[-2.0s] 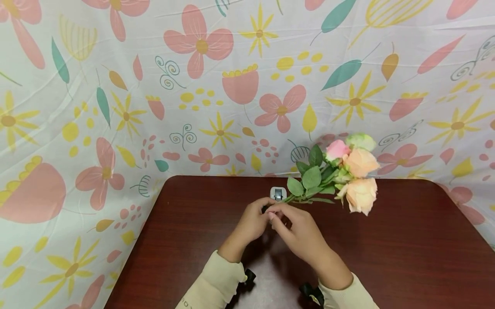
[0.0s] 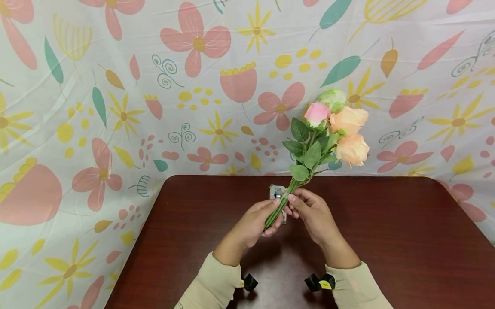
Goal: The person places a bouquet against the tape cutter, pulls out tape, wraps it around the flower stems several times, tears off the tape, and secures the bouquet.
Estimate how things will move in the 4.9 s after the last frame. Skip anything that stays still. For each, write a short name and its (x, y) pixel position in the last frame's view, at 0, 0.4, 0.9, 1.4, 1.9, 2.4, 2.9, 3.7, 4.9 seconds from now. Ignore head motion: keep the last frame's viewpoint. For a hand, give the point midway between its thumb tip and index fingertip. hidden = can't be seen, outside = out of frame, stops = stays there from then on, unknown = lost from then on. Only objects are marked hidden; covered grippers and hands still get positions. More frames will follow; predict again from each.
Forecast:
bouquet of artificial roses: (317, 148) (316, 147) (315, 144) (321, 147) (320, 147) (324, 148) (327, 156) (330, 157) (332, 155)

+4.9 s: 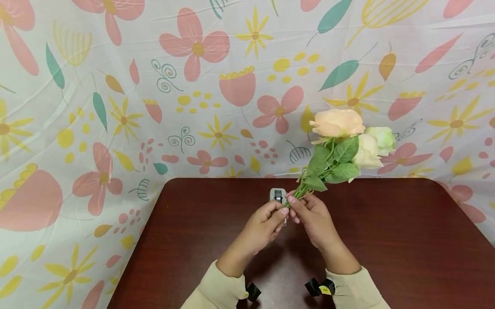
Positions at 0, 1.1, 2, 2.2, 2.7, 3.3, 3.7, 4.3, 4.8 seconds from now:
bouquet of artificial roses: (331, 158) (331, 166) (330, 164) (330, 164) (331, 164) (331, 163) (332, 163) (341, 165) (348, 173)
right hand: (296, 199) (297, 201) (295, 200) (295, 199) (297, 200) (296, 200) (297, 201) (306, 194) (327, 186)

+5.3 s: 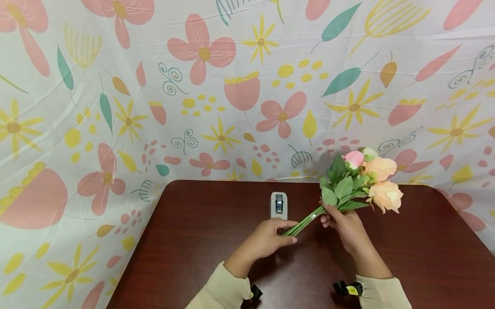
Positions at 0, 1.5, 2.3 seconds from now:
bouquet of artificial roses: (350, 188) (331, 205) (330, 208)
left hand: (307, 233) (299, 248) (293, 248)
right hand: (330, 202) (320, 226) (320, 232)

